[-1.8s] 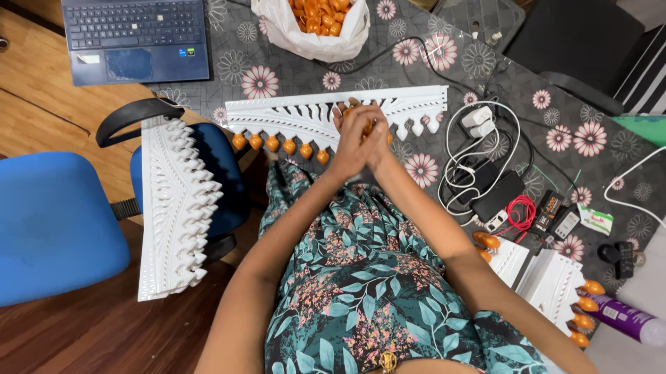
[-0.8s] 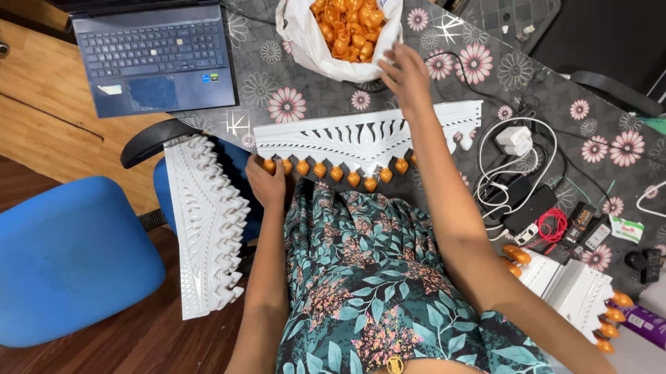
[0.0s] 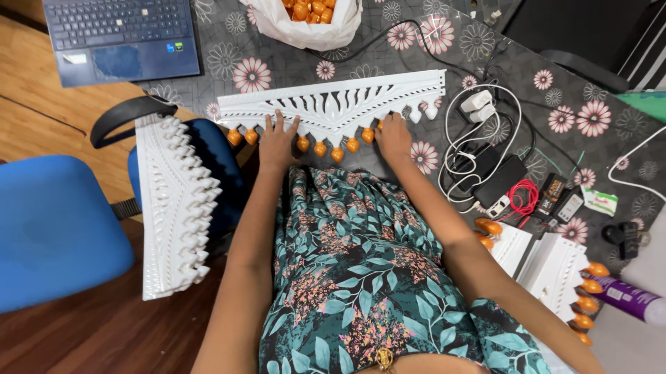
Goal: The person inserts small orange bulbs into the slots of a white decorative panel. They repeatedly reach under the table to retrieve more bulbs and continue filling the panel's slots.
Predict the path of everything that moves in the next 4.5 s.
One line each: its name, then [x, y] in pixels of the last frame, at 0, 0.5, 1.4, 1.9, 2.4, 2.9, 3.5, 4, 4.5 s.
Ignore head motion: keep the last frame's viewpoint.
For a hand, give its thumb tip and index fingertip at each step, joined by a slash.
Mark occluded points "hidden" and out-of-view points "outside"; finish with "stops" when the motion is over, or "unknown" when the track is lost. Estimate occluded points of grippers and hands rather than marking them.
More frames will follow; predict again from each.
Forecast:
left hand: [299, 163]/[298, 115] [288, 136]/[304, 111] [288, 128]/[303, 112] [290, 135]/[303, 111] [289, 132]/[306, 108] [290, 137]/[303, 111] [288, 147]/[301, 114] [293, 144]/[305, 113] [292, 139]/[305, 113]
right hand: [375, 130]/[386, 121] [381, 116]/[393, 108] [378, 124]/[396, 105] [385, 123]/[390, 116] [376, 116]/[383, 115] [369, 125]/[381, 116] [372, 120]/[385, 106] [373, 123]/[389, 101] [374, 122]/[389, 101]

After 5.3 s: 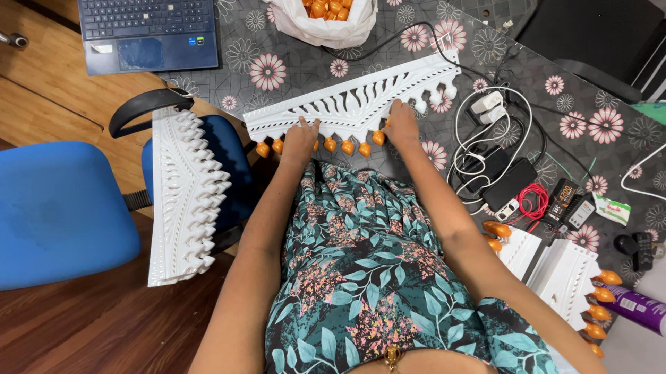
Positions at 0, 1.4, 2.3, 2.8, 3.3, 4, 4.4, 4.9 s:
white decorative panel with orange bulbs: [354, 106] [356, 111] [374, 101] stops
left hand: [303, 139]/[317, 115] [270, 153]/[250, 144] [284, 140]/[280, 116] [288, 148]/[287, 119] [283, 137]/[287, 116] [286, 131]/[290, 113] stops
right hand: [382, 130]/[394, 109] [360, 21]/[373, 4] [389, 134]/[400, 125] [391, 130]/[402, 122] [393, 131]/[407, 124] [396, 132]/[410, 126] [397, 135]/[406, 125] [394, 141]/[403, 136]

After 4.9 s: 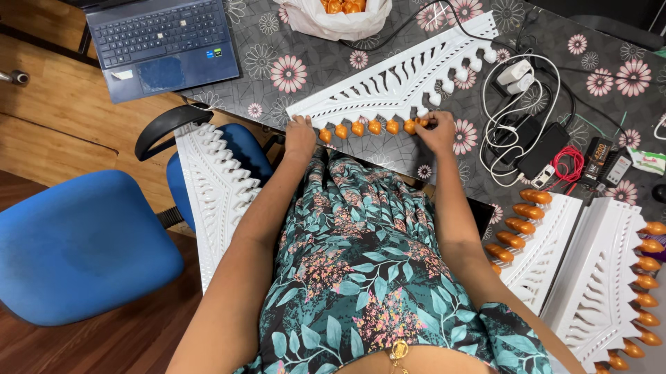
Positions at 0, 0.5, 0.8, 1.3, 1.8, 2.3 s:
small orange bulb: [423, 122] [424, 128] [388, 16] hidden hidden hidden
left hand: [306, 128]/[307, 110] [307, 129]/[308, 109] [307, 129]/[308, 109] [308, 129]/[309, 111] [314, 147]/[311, 114] [312, 146]/[311, 111]
right hand: [416, 123]/[424, 117] [421, 113]/[421, 115] [397, 13]/[406, 4] [407, 121]/[424, 114] [407, 129]/[418, 118] [407, 123]/[416, 119]

